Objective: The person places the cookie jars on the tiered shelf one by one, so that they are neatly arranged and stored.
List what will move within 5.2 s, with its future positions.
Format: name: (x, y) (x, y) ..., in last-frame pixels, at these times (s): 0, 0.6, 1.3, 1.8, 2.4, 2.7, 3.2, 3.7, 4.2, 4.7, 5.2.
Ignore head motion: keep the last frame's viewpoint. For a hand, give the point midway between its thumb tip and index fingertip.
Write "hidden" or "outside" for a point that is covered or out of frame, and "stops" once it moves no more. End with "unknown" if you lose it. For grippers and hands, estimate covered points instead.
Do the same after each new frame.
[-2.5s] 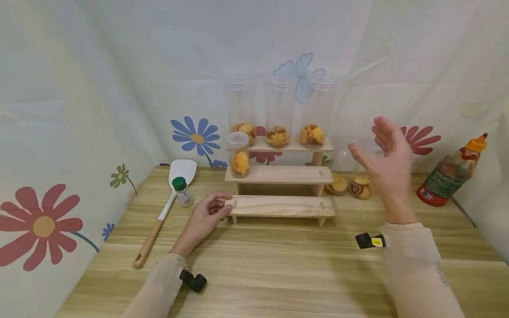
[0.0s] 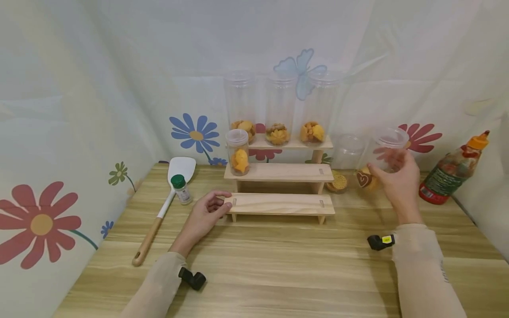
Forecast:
clear jar with heart-patterned cookie: (379, 160) (396, 144) (358, 145) (307, 145) (279, 148) stops
right hand: (370, 157) (383, 144) (348, 143) (300, 143) (271, 143) (271, 143) (274, 142) (303, 134) (339, 134) (349, 144) (341, 155)

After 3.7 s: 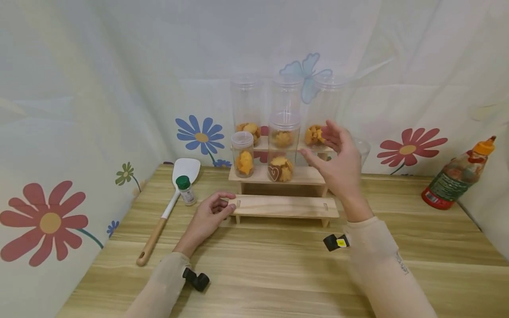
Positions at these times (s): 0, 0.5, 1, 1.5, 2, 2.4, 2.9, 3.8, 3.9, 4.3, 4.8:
clear jar with round yellow cookies: (359, 152) (359, 152) (359, 152) (351, 165) (350, 166) (350, 166) (359, 154) (356, 141) (353, 141) (334, 147) (322, 149)
right hand: (308, 137) (344, 137) (353, 147) (346, 158) (341, 165) (341, 165) (350, 153) (345, 141) (341, 142) (323, 147) (318, 149)

